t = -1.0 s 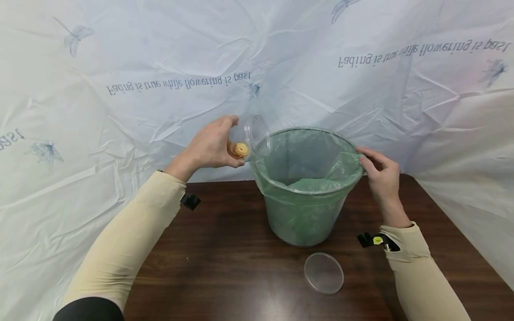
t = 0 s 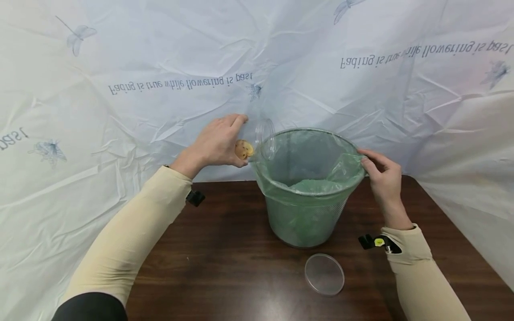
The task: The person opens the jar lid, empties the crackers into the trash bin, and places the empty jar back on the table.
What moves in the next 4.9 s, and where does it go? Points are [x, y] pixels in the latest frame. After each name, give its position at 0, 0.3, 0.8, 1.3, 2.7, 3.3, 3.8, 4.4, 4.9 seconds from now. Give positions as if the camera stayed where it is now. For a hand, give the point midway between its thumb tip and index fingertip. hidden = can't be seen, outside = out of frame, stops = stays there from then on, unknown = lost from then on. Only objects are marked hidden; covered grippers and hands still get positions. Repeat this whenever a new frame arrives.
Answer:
clear plastic jar: [244, 142] [244, 141] [246, 141] [247, 140] [250, 139] [252, 138] [253, 137] stops
golden crackers: [244, 150] [243, 149] [245, 149] [247, 147] [249, 148] [250, 148] [251, 148] [255, 152] [255, 152]
left hand: [248, 142] [248, 141] [249, 140] [250, 138] [253, 135] [254, 136] stops

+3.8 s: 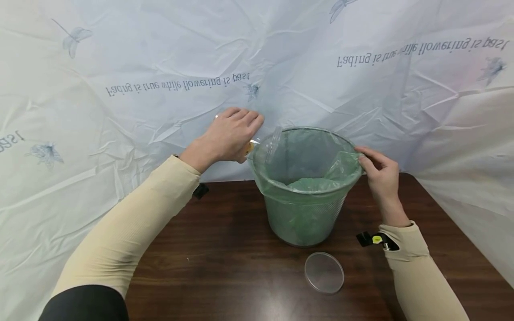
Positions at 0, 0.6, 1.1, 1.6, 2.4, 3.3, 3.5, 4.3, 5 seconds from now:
clear plastic jar: [251, 137] [252, 136] [254, 136] [256, 135] stops
golden crackers: [249, 148] [252, 152] [253, 152] [253, 153] [258, 154] [259, 155] [259, 155] [265, 157] [269, 160]

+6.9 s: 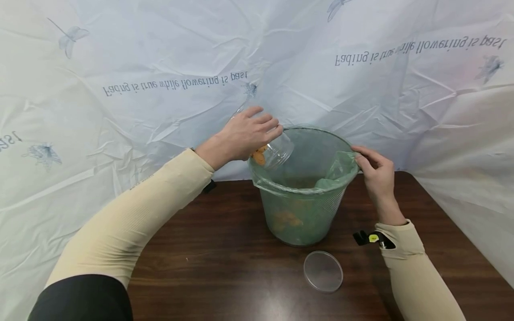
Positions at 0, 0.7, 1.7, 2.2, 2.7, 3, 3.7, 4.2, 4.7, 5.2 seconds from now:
clear plastic jar: [263, 138] [266, 139] [267, 138] [266, 141] [262, 137] [255, 133] [248, 131] [243, 128] [239, 126] [235, 125]
golden crackers: [259, 156] [262, 157] [285, 219] stops
left hand: [268, 136] [275, 135] [274, 133] [273, 135] [265, 136] [257, 133] [249, 132] [244, 130] [238, 129] [232, 128]

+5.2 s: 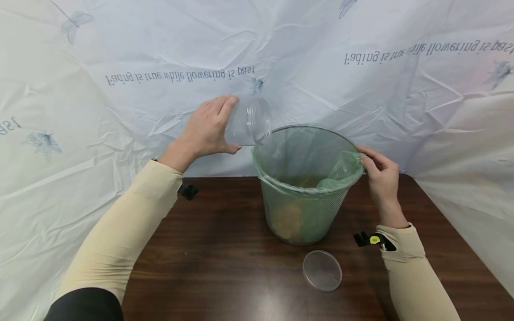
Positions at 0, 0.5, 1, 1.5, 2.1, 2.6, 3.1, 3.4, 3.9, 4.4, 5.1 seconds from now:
clear plastic jar: [242, 121] [236, 117] [233, 121] [224, 122] [215, 121] [209, 121] [205, 119] [202, 120] [198, 127] [195, 127] [192, 131]
left hand: [239, 124] [232, 120] [228, 124] [219, 125] [210, 126] [205, 126] [203, 124] [201, 124] [198, 130] [195, 130] [192, 134]

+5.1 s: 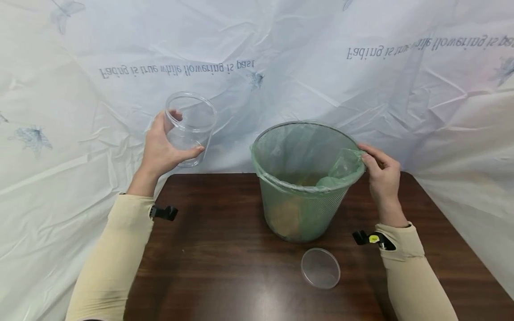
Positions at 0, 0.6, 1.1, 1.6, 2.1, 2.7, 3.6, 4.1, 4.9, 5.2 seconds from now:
clear plastic jar: [190, 128] [188, 133] [187, 134] [185, 141] [185, 144] [184, 150] [182, 156] [183, 160] [183, 167] [183, 167]
left hand: [189, 131] [188, 137] [188, 138] [186, 142] [186, 145] [185, 150] [182, 157] [183, 162] [183, 167] [184, 167]

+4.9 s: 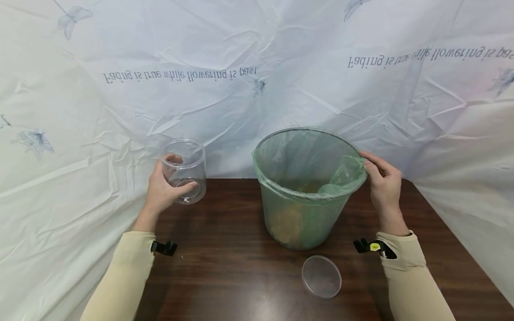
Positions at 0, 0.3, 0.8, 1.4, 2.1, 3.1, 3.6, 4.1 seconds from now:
clear plastic jar: [185, 171] [185, 171] [185, 177] [187, 182] [186, 187] [187, 191] stops
left hand: [184, 171] [186, 172] [185, 176] [186, 181] [186, 185] [186, 189] stops

